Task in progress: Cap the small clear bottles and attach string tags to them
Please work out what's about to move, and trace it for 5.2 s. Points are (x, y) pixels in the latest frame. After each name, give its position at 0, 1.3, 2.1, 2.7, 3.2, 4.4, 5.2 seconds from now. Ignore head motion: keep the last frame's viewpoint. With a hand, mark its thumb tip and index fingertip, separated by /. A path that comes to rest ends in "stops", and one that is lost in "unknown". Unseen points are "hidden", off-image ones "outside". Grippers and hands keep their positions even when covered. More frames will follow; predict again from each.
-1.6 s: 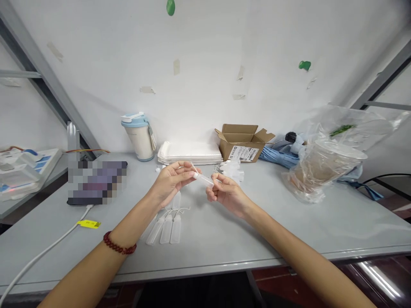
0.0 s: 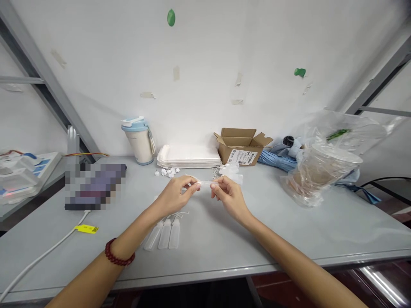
small clear bottle: (206, 186) (205, 189) (229, 173) hidden hidden hidden hidden
small clear bottle: (175, 234) (175, 234) (175, 234) (174, 233) (197, 205) (206, 194) (210, 195)
small white cap: hidden hidden (159, 174) (160, 161) (182, 176) (200, 189) (204, 191)
left hand: (202, 184)/(202, 191) (202, 192)/(202, 196) (160, 177)/(162, 174) (163, 163)/(163, 161) (186, 177)/(184, 177) (201, 185)/(202, 193) (204, 188)/(197, 202)
right hand: (211, 183)/(212, 187) (209, 185)/(211, 189) (230, 174)/(228, 173) (178, 252)/(170, 239) (195, 212)/(192, 205) (211, 200)/(215, 193) (210, 199)/(215, 194)

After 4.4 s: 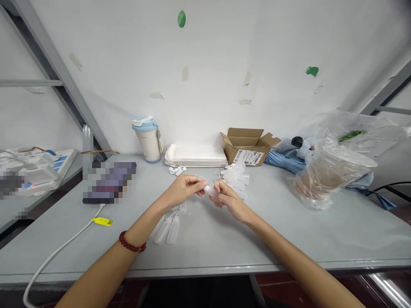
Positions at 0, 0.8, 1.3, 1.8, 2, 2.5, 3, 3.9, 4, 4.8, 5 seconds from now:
small clear bottle: (213, 192) (216, 194) (215, 197) (213, 187) (212, 185) (214, 182) (214, 183) (241, 170) hidden hidden hidden
small clear bottle: (183, 206) (183, 206) (183, 206) (183, 206) (183, 206) (183, 206) (183, 206) (183, 206) (183, 206) (191, 200) (198, 198)
left hand: (209, 184)/(208, 192) (210, 187)/(204, 200) (214, 193)/(211, 200) (210, 183)/(204, 194) (210, 183)/(205, 193) (210, 180)/(206, 198) (212, 183)/(205, 196) (178, 175)/(183, 176) (178, 175)/(183, 177) (181, 175)/(182, 172) (189, 176)/(185, 173)
right hand: (218, 199)/(222, 192) (216, 198)/(222, 193) (220, 201)/(224, 195) (212, 190)/(215, 186) (217, 184)/(216, 187) (220, 180)/(216, 186) (220, 178)/(218, 187) (240, 165)/(238, 163) (229, 171)/(226, 169) (187, 214)/(185, 207) (194, 209)/(192, 206)

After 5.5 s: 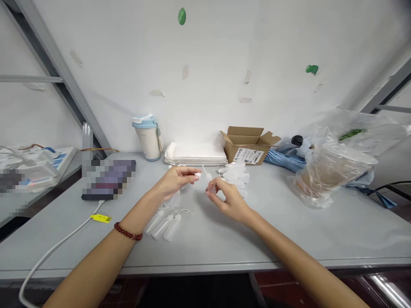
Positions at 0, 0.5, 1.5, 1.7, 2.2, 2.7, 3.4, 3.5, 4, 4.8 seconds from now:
small clear bottle: (209, 181) (205, 187) (209, 188) (212, 187) (215, 187) (215, 187) (214, 186) (213, 184) stops
small white cap: (198, 175) (199, 179) (204, 183) stops
left hand: (200, 178)/(201, 172) (200, 181)/(202, 176) (206, 186)/(207, 183) (207, 184)/(207, 183) (210, 184)/(210, 186) (210, 185)/(209, 189) (209, 182)/(204, 193) (208, 180)/(202, 191) (208, 178)/(208, 186) (208, 177)/(203, 191)
right hand: (210, 194)/(210, 194) (208, 194)/(211, 194) (213, 182)/(219, 186) (215, 179)/(221, 186) (216, 176)/(219, 186) (216, 177)/(217, 186) (218, 175)/(216, 182) (210, 183)/(213, 181) (214, 181)/(211, 184) (215, 181)/(211, 183)

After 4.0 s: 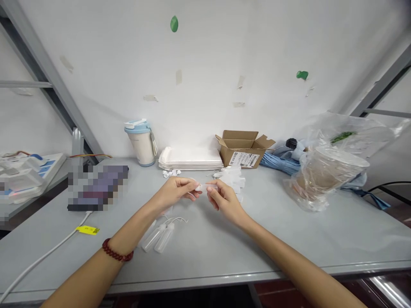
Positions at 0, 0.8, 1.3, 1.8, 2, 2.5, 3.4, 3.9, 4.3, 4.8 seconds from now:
small clear bottle: (205, 188) (206, 188) (206, 190) (206, 189) (207, 190) (225, 169) (233, 167) hidden hidden hidden
small clear bottle: (164, 239) (164, 239) (164, 239) (164, 239) (164, 239) (164, 239) (164, 239) (164, 239) (165, 238) (185, 221)
small white cap: (198, 187) (199, 188) (199, 189) (198, 189) (199, 189) (218, 166) hidden hidden hidden hidden
left hand: (201, 184)/(202, 193) (201, 183)/(197, 198) (202, 191)/(202, 196) (201, 185)/(198, 199) (200, 188)/(195, 201) (175, 176)/(177, 178) (174, 179)/(179, 179) (175, 181)/(177, 182) (180, 178)/(177, 180) (182, 178)/(178, 181)
right hand: (208, 187)/(205, 190) (209, 187)/(206, 189) (209, 183)/(215, 203) (206, 189)/(207, 193) (209, 191)/(204, 187) (228, 171)/(224, 170) (239, 164)/(232, 158) (198, 205)/(191, 193) (172, 274)/(160, 245) (182, 245)/(183, 234)

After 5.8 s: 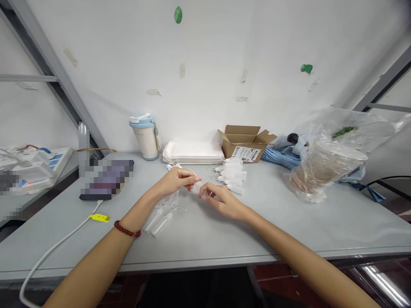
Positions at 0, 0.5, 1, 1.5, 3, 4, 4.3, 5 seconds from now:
small clear bottle: (200, 187) (205, 187) (205, 183) (208, 184) (208, 180) stops
small white cap: (195, 181) (199, 184) (199, 179) stops
left hand: (200, 179)/(199, 185) (205, 181)/(193, 191) (204, 175)/(201, 187) (204, 177)/(200, 189) (202, 173)/(199, 189) (207, 180)/(202, 184) (204, 174)/(197, 190) (202, 178)/(200, 183)
right hand: (204, 197)/(201, 198) (212, 186)/(211, 186) (213, 184)/(213, 183) (214, 184)/(214, 182) (213, 182)/(211, 177) (216, 177)/(219, 188) (216, 178)/(212, 179) (218, 175)/(216, 180)

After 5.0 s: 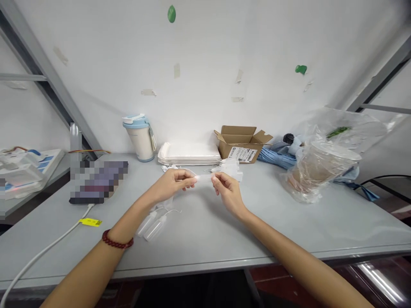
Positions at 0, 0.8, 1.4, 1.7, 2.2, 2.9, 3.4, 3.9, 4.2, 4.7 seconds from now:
small clear bottle: (205, 180) (227, 163) (229, 163) hidden hidden hidden hidden hidden hidden hidden
small clear bottle: hidden (171, 198) (171, 198) (171, 198) (173, 199) (195, 180) (189, 185) (191, 177) (191, 179) (194, 176)
small white cap: (196, 179) (220, 160) hidden hidden hidden hidden hidden hidden hidden hidden
small white cap: hidden hidden (171, 172) (173, 169) (174, 169) (186, 173) (187, 177) (188, 170) stops
left hand: (197, 180)/(195, 185) (169, 172)/(175, 168) (168, 174)/(175, 171) (173, 170)/(177, 167) (175, 167)/(175, 167) (188, 175)/(189, 173) (189, 174)/(191, 177) (187, 170)/(189, 163) (189, 167)/(190, 168) (190, 171)/(190, 162)
right hand: (213, 176)/(211, 181) (231, 164)/(228, 159) (234, 165)/(231, 158) (205, 185)/(200, 177) (167, 212)/(166, 203) (191, 189)/(191, 185) (190, 194)/(187, 192) (191, 184)/(195, 181) (192, 181)/(197, 179) (196, 177)/(200, 178)

